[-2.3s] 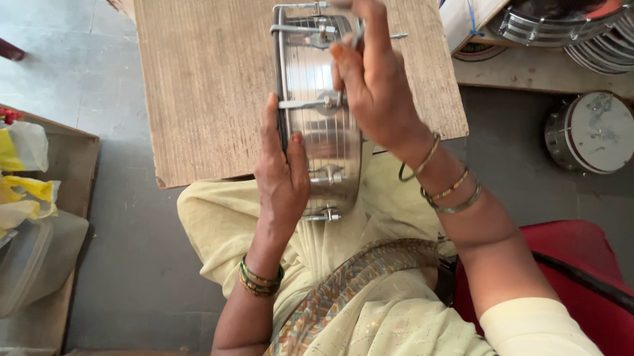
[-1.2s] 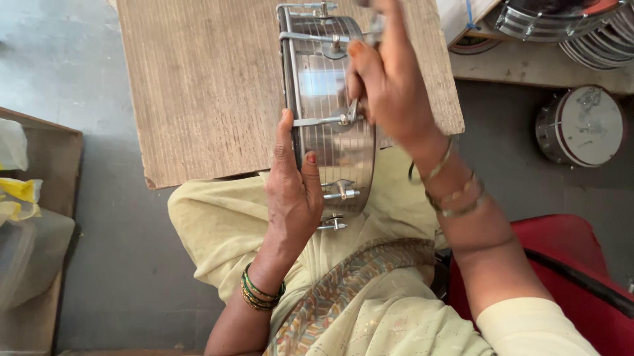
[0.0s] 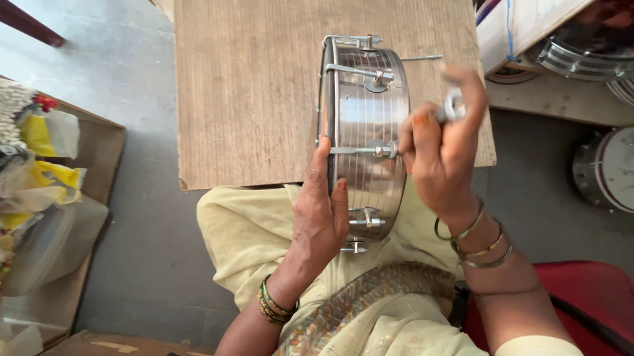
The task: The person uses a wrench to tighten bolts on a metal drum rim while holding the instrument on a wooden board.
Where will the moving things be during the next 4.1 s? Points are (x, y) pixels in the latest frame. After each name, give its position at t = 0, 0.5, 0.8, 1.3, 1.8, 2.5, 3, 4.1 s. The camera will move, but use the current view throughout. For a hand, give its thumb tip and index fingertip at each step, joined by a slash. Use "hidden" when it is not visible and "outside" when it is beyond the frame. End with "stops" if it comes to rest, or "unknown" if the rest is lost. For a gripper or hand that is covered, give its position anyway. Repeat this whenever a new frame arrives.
steel bowl-shaped drum: (367, 143) (367, 165) (379, 160) (371, 155) (372, 154) (376, 150) (376, 152) (378, 147)
small steel open-ended wrench: (439, 116) (409, 86) (416, 86) (413, 91) (446, 109) (412, 104) (433, 149) (428, 138)
left hand: (338, 181)/(319, 141) (345, 167)/(310, 121) (367, 121)/(341, 74) (351, 108)/(334, 58) (344, 112)/(333, 56) (352, 123)/(340, 63) (350, 113)/(339, 54) (355, 116)/(341, 63)
right hand: (418, 117)/(439, 84) (399, 80)/(396, 41) (404, 84)/(406, 46) (403, 86)/(406, 45) (453, 87)/(473, 52) (402, 94)/(402, 58) (412, 147)/(432, 124) (417, 133)/(433, 111)

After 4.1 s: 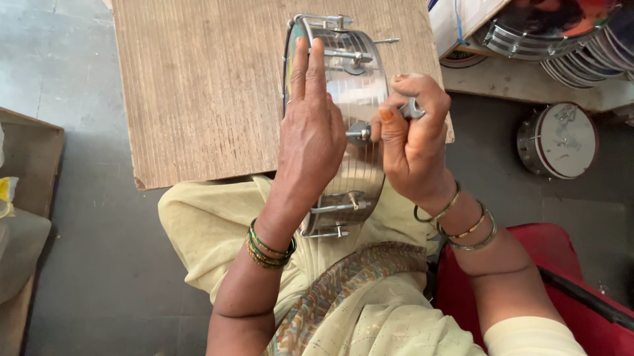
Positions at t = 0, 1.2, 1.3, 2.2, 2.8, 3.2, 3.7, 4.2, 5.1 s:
steel bowl-shaped drum: (350, 129) (291, 155) (285, 156) (301, 151) (311, 126) (316, 106) (327, 104) (322, 104) (321, 101)
small steel open-ended wrench: (398, 114) (371, 172) (354, 168) hidden hidden hidden (429, 97) (378, 86) (373, 42)
left hand: (324, 99)/(307, 43) (245, 162)/(223, 110) (239, 166)/(216, 115) (244, 200)/(197, 162) (277, 173)/(237, 126) (286, 118)/(247, 70) (290, 108)/(255, 62) (290, 104)/(259, 68) (290, 111)/(259, 69)
right hand: (387, 110)/(402, 86) (372, 142)/(358, 149) (362, 141)/(355, 147) (325, 100)/(310, 100) (333, 77)/(316, 82) (358, 87)/(351, 84) (453, 71)/(452, 54) (395, 71)/(402, 66) (383, 13)/(386, 4)

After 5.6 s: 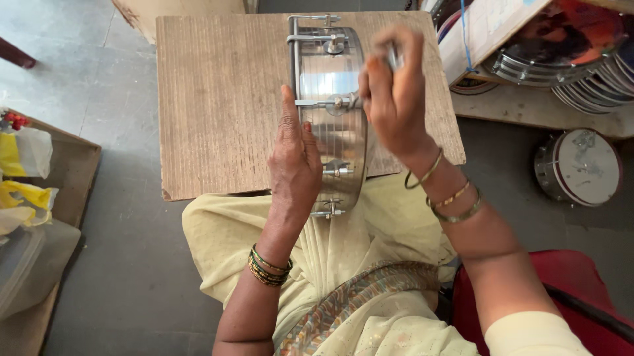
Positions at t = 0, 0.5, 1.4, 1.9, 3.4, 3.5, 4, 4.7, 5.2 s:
small steel open-ended wrench: (381, 69) (388, 112) (372, 115) (386, 53) (377, 47) (378, 71) (351, 65) (359, 68) (375, 82)
left hand: (307, 126)/(280, 89) (308, 126)/(281, 89) (306, 130)/(288, 93) (306, 128)/(290, 95) (305, 132)/(297, 96) (305, 132)/(297, 97) (304, 133)/(298, 98) (304, 132)/(299, 98) (309, 128)/(283, 94)
right hand: (373, 63)/(377, 51) (372, 106)/(381, 96) (351, 111)/(364, 98) (396, 33)/(406, 5) (385, 9)/outside (371, 52)/(378, 35) (347, 23)/(348, 3) (359, 43)/(374, 3) (377, 64)/(382, 40)

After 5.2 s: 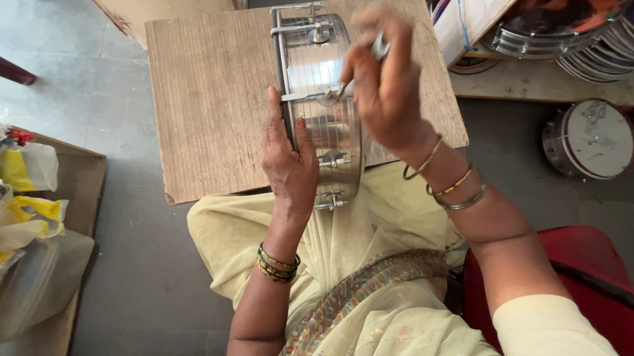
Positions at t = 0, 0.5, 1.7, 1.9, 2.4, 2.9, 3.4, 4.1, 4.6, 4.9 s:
steel bowl-shaped drum: (322, 109) (325, 107) (323, 106) (320, 106) (326, 108) (319, 105) (321, 99) (321, 90) (324, 101) (318, 100)
small steel open-ended wrench: (361, 69) (333, 53) (370, 54) (335, 92) (326, 60) (337, 87) (373, 91) (377, 76) (343, 47) (355, 85)
right hand: (360, 50)/(363, 24) (320, 13)/(314, 7) (378, 38)/(384, 5) (330, 97)/(334, 92) (308, 6)/(308, 18) (339, 97)/(339, 98) (377, 93)/(387, 83) (365, 76)/(369, 68) (335, 0)/outside (340, 81)/(348, 62)

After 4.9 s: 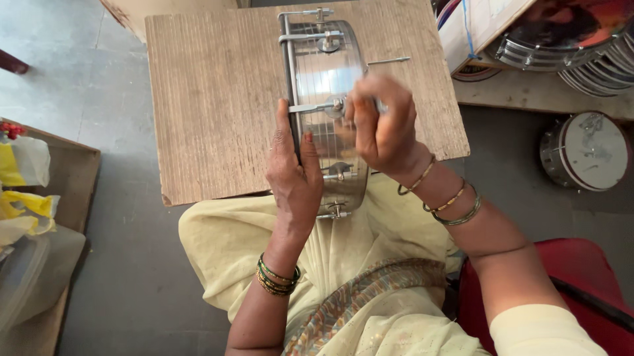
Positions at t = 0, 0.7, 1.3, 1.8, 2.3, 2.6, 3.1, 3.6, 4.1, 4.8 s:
small steel open-ended wrench: (369, 105) (345, 63) (372, 106) (347, 62) (370, 97) (351, 64) (366, 81) (348, 65) (367, 80) (339, 65)
left hand: (305, 136)/(278, 102) (304, 135)/(279, 100) (306, 136)/(278, 101) (303, 135)/(277, 99) (306, 132)/(280, 101) (306, 135)/(279, 99) (305, 136)/(278, 101) (309, 137)/(283, 102) (309, 137)/(280, 101) (299, 126)/(274, 90)
right hand: (353, 99)/(363, 82) (332, 18)/(325, 8) (363, 96)/(365, 91) (335, 21)/(335, 35) (360, 89)/(367, 73) (340, 18)/outside (360, 65)/(367, 41) (336, 19)/(334, 16) (361, 66)/(367, 46) outside/(336, 26)

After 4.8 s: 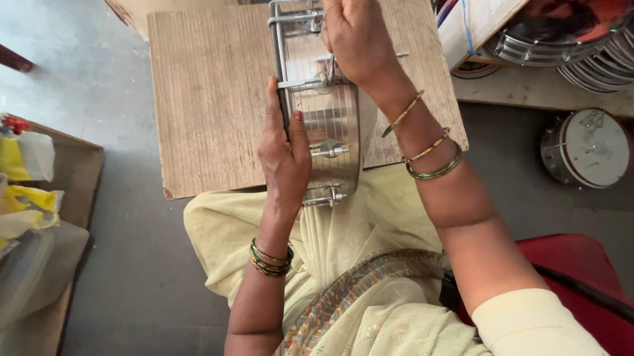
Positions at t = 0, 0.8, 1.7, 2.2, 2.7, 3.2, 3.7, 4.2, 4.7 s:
steel bowl-shaped drum: (321, 101) (337, 148) (373, 136) (377, 144) (375, 134) (371, 129) (359, 127) (360, 121) (362, 126)
small steel open-ended wrench: (332, 54) (369, 107) (421, 115) (415, 123) (432, 168) (427, 142) (454, 128) (412, 160) (414, 107)
left hand: (294, 116)/(268, 80) (314, 111)/(264, 78) (379, 120)/(355, 75) (368, 125)/(344, 83) (354, 98)/(330, 54) (352, 99)/(329, 56) (332, 95)/(301, 54) (335, 83)/(303, 43) (342, 96)/(315, 55)
right hand: outside/(328, 16) (362, 111)/(362, 86) (410, 120)/(407, 103) (403, 120)/(396, 100) (431, 162)/(447, 154) (413, 136)/(425, 118) (456, 118)/(472, 103) (402, 160)/(420, 154) (402, 97)/(406, 73)

